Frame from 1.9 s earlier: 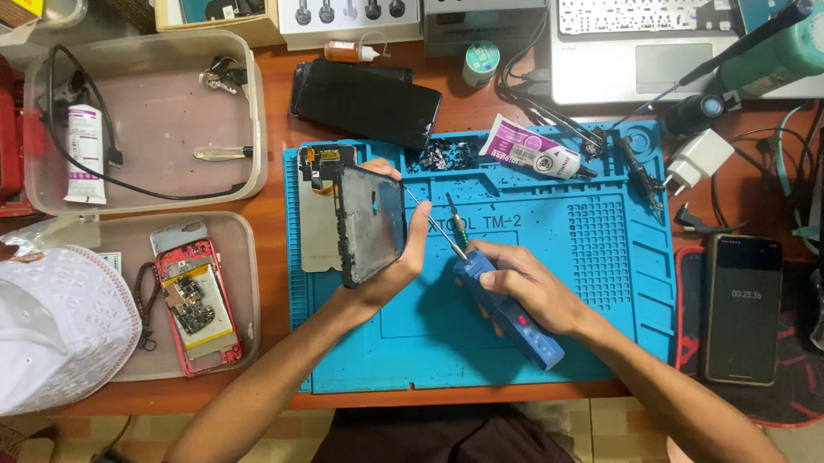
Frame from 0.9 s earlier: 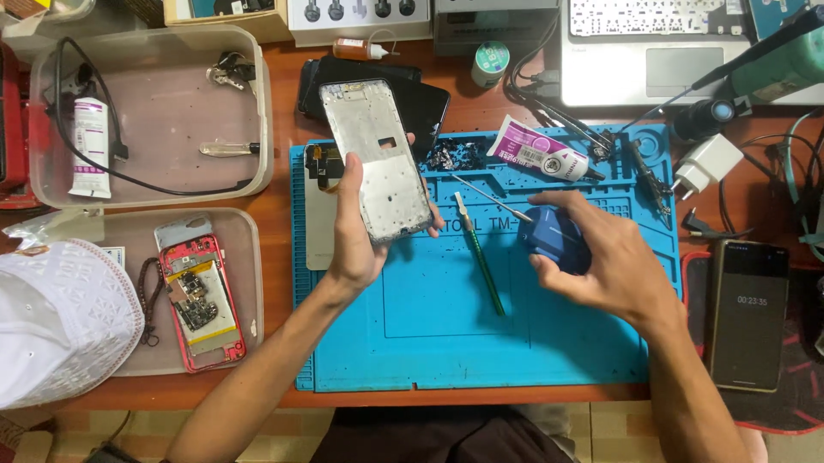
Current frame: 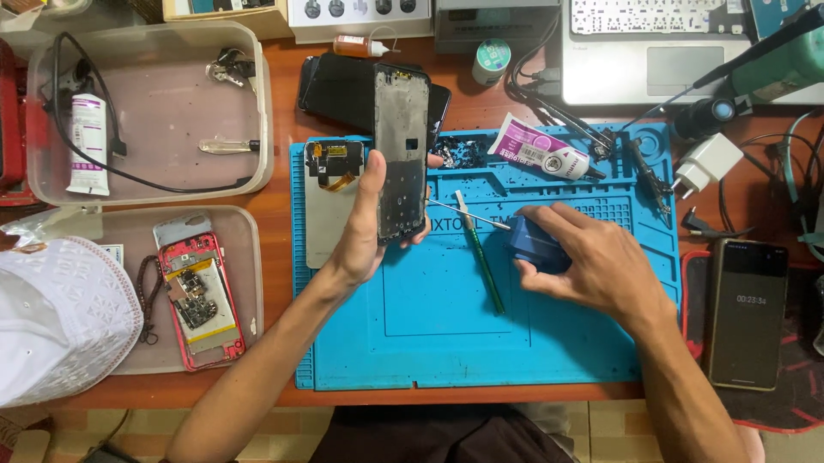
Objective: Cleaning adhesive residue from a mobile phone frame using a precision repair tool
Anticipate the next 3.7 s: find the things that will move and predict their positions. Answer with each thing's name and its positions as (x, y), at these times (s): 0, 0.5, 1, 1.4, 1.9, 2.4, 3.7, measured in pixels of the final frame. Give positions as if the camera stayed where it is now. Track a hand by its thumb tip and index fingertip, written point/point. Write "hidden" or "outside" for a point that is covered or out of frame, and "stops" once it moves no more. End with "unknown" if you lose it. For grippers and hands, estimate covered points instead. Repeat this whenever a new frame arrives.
gray metal phone frame: (400, 154) (405, 155) (414, 159) (409, 159) (406, 160) (398, 153) (461, 221)
blue electric glue remover tool: (538, 243) (537, 243) (534, 243) (535, 244) (534, 244) (535, 247) (566, 228)
left hand: (364, 163)/(437, 161) (367, 158)/(441, 157) (382, 168)/(443, 164) (371, 162)/(444, 163) (365, 157)/(444, 164) (356, 156)/(440, 160) (451, 225)/(471, 192)
right hand: (508, 269)/(520, 217) (507, 271)/(520, 221) (506, 267)/(522, 221) (505, 271)/(520, 224) (509, 270)/(520, 222) (509, 274)/(519, 224) (482, 258)/(507, 179)

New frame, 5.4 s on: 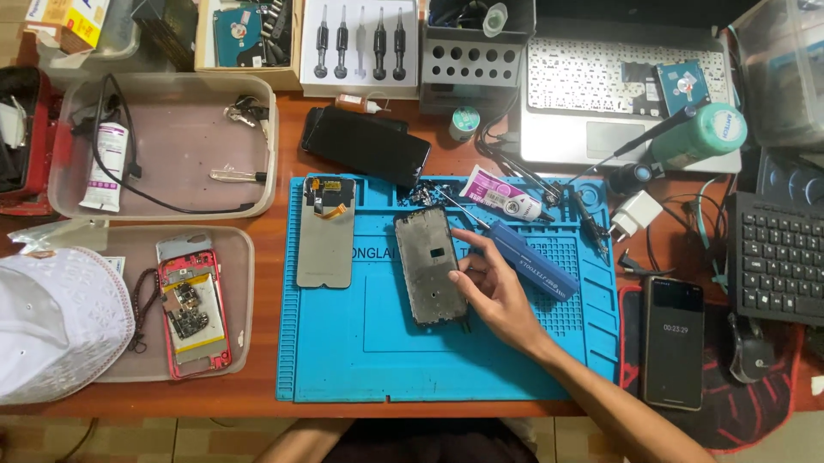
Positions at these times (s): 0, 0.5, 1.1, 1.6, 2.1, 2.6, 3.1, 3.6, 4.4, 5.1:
gray metal phone frame: (430, 266) (438, 264) (429, 257) (363, 198) (364, 182) (376, 197) (371, 209) stops
green precision knife: (465, 324) (465, 324) (465, 324) (465, 324) (444, 253) (478, 278) (448, 288) (446, 283) (444, 291) (445, 291)
right hand: (457, 277)/(458, 228) (462, 274)/(463, 227) (459, 263)/(444, 235) (420, 256)/(422, 218) (438, 267)/(433, 249) (438, 262)/(438, 256) (422, 259)/(422, 250) (413, 258)/(418, 249) (414, 257)/(418, 255) (417, 256)/(421, 256)

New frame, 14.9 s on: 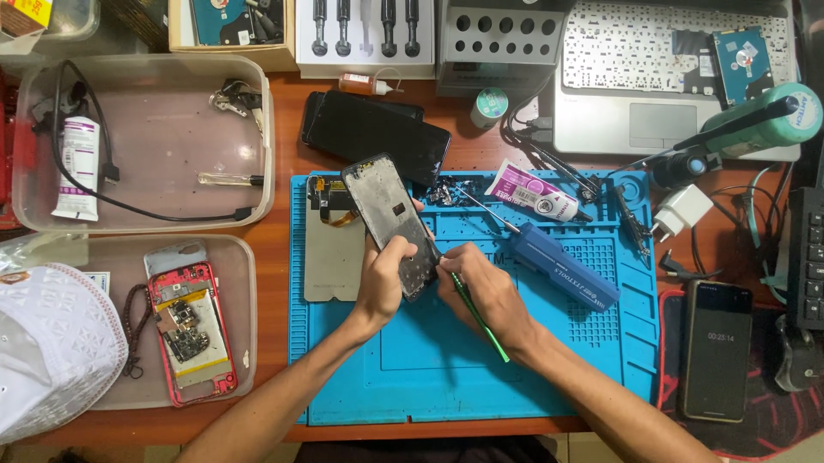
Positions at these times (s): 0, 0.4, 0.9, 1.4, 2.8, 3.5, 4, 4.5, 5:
gray metal phone frame: (390, 226) (390, 226) (398, 232) (392, 229) (398, 234) (393, 229) (388, 226) (378, 215) (382, 203)
green precision knife: (476, 314) (477, 313) (482, 307) (479, 318) (483, 314) (479, 314) (479, 309) (476, 301) (450, 293)
left hand: (410, 248)/(423, 209) (411, 248)/(425, 212) (416, 253)/(431, 212) (414, 254)/(430, 214) (417, 256)/(433, 217) (415, 250)/(427, 214) (413, 250)/(424, 210) (386, 216)/(409, 188) (346, 197)/(409, 175)
right hand: (438, 270)/(439, 270) (437, 269)/(440, 269) (449, 262)/(453, 259) (440, 273)/(447, 271) (443, 264)/(448, 271) (440, 269)/(443, 276) (437, 265)/(438, 271) (456, 270)/(443, 263) (489, 261)/(490, 222)

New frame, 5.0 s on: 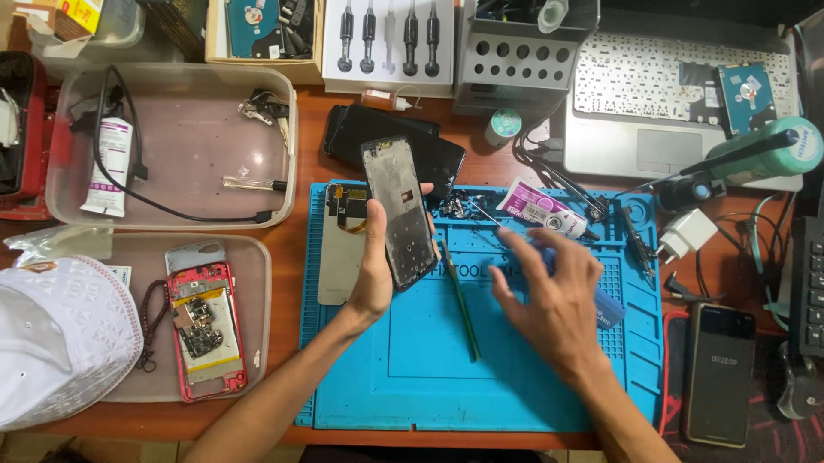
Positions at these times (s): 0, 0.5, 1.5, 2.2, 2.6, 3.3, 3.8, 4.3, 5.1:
gray metal phone frame: (400, 212) (386, 201) (406, 211) (408, 213) (408, 213) (409, 214) stops
blue electric glue remover tool: (574, 283) (529, 269) (520, 279) stops
left hand: (369, 205)/(427, 186) (352, 191)/(413, 181) (382, 192)/(437, 208) (385, 196)/(437, 211) (386, 197)/(438, 212) (386, 197)/(438, 210) (386, 194)/(439, 211) (387, 197)/(438, 211) (394, 200)/(439, 218)
right hand: (500, 273)/(503, 235) (512, 290)/(521, 241) (506, 300)/(505, 253) stops

